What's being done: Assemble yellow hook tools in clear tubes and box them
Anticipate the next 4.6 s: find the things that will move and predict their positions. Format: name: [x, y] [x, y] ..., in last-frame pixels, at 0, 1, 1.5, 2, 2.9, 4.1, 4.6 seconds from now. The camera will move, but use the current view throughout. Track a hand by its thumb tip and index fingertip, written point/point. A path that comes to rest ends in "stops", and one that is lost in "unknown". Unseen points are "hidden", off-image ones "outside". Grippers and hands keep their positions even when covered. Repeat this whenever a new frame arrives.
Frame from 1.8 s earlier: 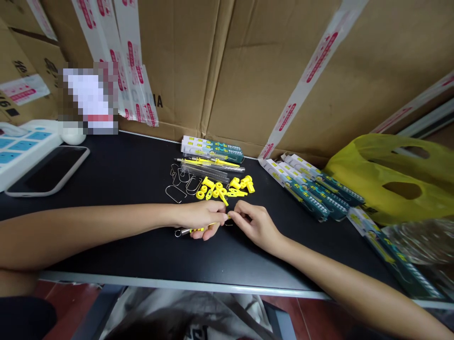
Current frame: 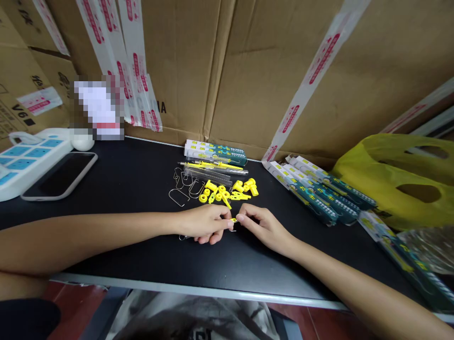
yellow plunger rod with spring and wire hook: [214, 227] [215, 228] [214, 228] [216, 228] [219, 229] [239, 193] [230, 198]
left hand: [237, 224]/[229, 229] [236, 226]/[228, 229] [233, 222]/[226, 227] [238, 225]/[228, 230] [238, 222]/[235, 222] [228, 167]/[241, 180] [232, 182]/[243, 183]
right hand: [236, 216]/[242, 227] [234, 221]/[248, 224] [234, 221]/[244, 224] [234, 221]/[247, 225] [237, 221]/[246, 230] [249, 208]/[253, 209] [242, 216]/[239, 214]

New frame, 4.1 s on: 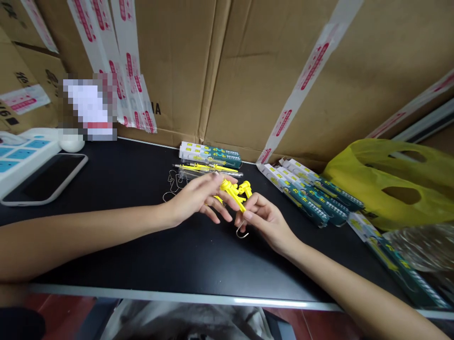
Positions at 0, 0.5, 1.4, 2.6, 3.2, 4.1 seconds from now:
yellow plunger rod with spring and wire hook: [234, 196] [225, 202] [210, 219] [207, 221] [207, 230] [203, 231]
flat yellow plastic tip: hidden hidden [234, 199] [236, 203] [242, 210] [239, 218]
left hand: [223, 171]/[236, 183] [227, 186]/[238, 187] [222, 197]/[229, 197] [224, 197]/[225, 208] [232, 208]/[226, 222] [228, 209]/[224, 223]
right hand: [244, 212]/[248, 213] [236, 220]/[234, 218] [247, 200]/[246, 202] [238, 207]/[235, 204] [240, 212]/[241, 213] [236, 221]/[233, 220]

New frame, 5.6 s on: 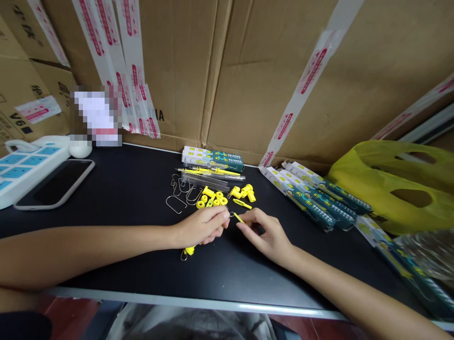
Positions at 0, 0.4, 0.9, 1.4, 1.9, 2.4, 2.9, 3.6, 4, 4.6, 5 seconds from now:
right hand: [240, 226]/[240, 226] [238, 224]/[241, 227] [237, 220]/[245, 224] [235, 222]/[243, 225] [239, 218]/[245, 221] [236, 219]/[243, 221] [235, 221]/[242, 224] [237, 219]/[243, 224] [240, 214]/[242, 216] [237, 221]/[237, 221] [236, 224]/[238, 225]

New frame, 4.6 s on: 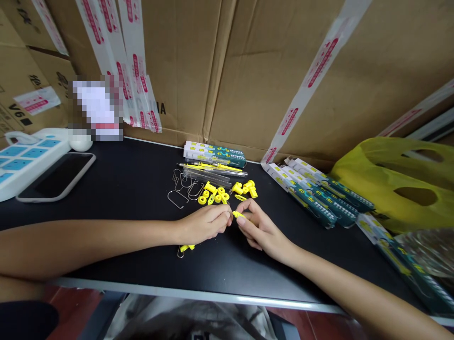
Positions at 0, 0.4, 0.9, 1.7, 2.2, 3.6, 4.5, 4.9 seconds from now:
yellow plunger rod with spring and wire hook: [203, 236] [202, 237] [202, 239] [203, 232] [204, 230] [203, 228] [204, 229] [207, 226]
flat yellow plastic tip: [240, 216] [242, 218] [242, 221] [241, 222] [246, 209] [243, 207] [244, 202] [245, 204]
clear plastic tube: hidden hidden hidden hidden hidden [238, 156] [267, 184] [266, 188]
left hand: [233, 213]/[228, 226] [233, 213]/[228, 227] [232, 216]/[228, 229] [241, 224]/[226, 242] [239, 219]/[235, 229] [237, 216]/[232, 224] [237, 213]/[233, 221] [225, 218]/[234, 211]
right hand: [240, 216]/[239, 217] [238, 219]/[240, 221] [235, 224]/[235, 223] [244, 222]/[244, 228] [255, 202]/[251, 202] [237, 169]/[242, 169] [257, 192]/[258, 192] [252, 197]/[256, 194]

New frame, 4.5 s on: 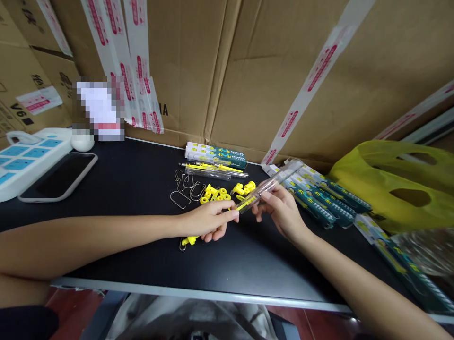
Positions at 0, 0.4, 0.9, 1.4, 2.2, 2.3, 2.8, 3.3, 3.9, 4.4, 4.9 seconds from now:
yellow plunger rod with spring and wire hook: [207, 229] [210, 226] [218, 225] [228, 216] [257, 199] [256, 200] [256, 198] [258, 200] [261, 204] [258, 205] [256, 206]
flat yellow plastic tip: [247, 202] [247, 204] [258, 200] [264, 197] [294, 168] [294, 169] [295, 169] [301, 170] [318, 180] [311, 179] [304, 180]
clear plastic tube: [269, 185] [268, 188] [271, 193] [271, 192] [298, 165] [297, 165] [283, 177] [279, 185] [282, 194] [279, 193] [275, 194]
left hand: [240, 213]/[236, 221] [228, 218]/[237, 211] [237, 218]/[243, 201] [241, 216]/[240, 196] [244, 222]/[237, 225] [244, 222]/[236, 226] [245, 218]/[239, 225] [245, 216]/[240, 225] [246, 218]/[240, 228] [244, 219]/[238, 229] [244, 219]/[235, 229]
right hand: [260, 193]/[260, 192] [254, 197]/[258, 195] [249, 202]/[243, 199] [248, 206]/[240, 205] [278, 176]/[273, 180] [277, 177]/[272, 181] [265, 188]/[260, 189] [256, 198]/[252, 197] [253, 211]/[249, 204] [248, 214]/[246, 207] [246, 214]/[244, 207]

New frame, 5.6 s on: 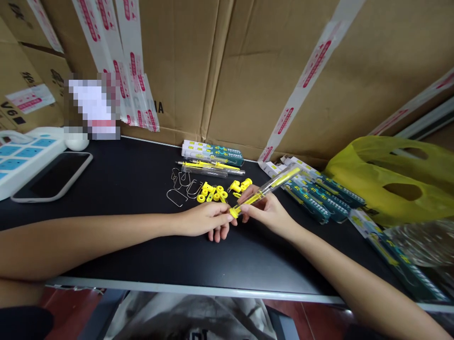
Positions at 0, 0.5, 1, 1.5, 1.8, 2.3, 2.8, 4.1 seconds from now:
yellow plunger rod with spring and wire hook: [250, 201] [250, 201] [250, 201] [248, 201] [247, 202] [246, 201] [227, 192] [221, 193]
flat yellow plastic tip: [288, 176] [293, 177] [286, 168] [287, 170] [283, 170] [284, 171] [268, 167] [256, 169]
clear plastic tube: [267, 188] [267, 190] [264, 187] [262, 188] [260, 189] [259, 189] [241, 183] [233, 184]
left hand: [234, 216]/[234, 225] [229, 217]/[232, 212] [234, 216]/[235, 213] [237, 218]/[235, 216] [238, 219]/[234, 226] [238, 218]/[235, 223] [217, 206]/[215, 211] [210, 204]/[214, 207]
right hand: [239, 209]/[242, 204] [237, 209]/[239, 205] [237, 210]/[239, 208] [234, 210]/[235, 209] [234, 212]/[235, 212] [244, 201]/[242, 199] [287, 165]/[267, 171] [239, 187]/[235, 184]

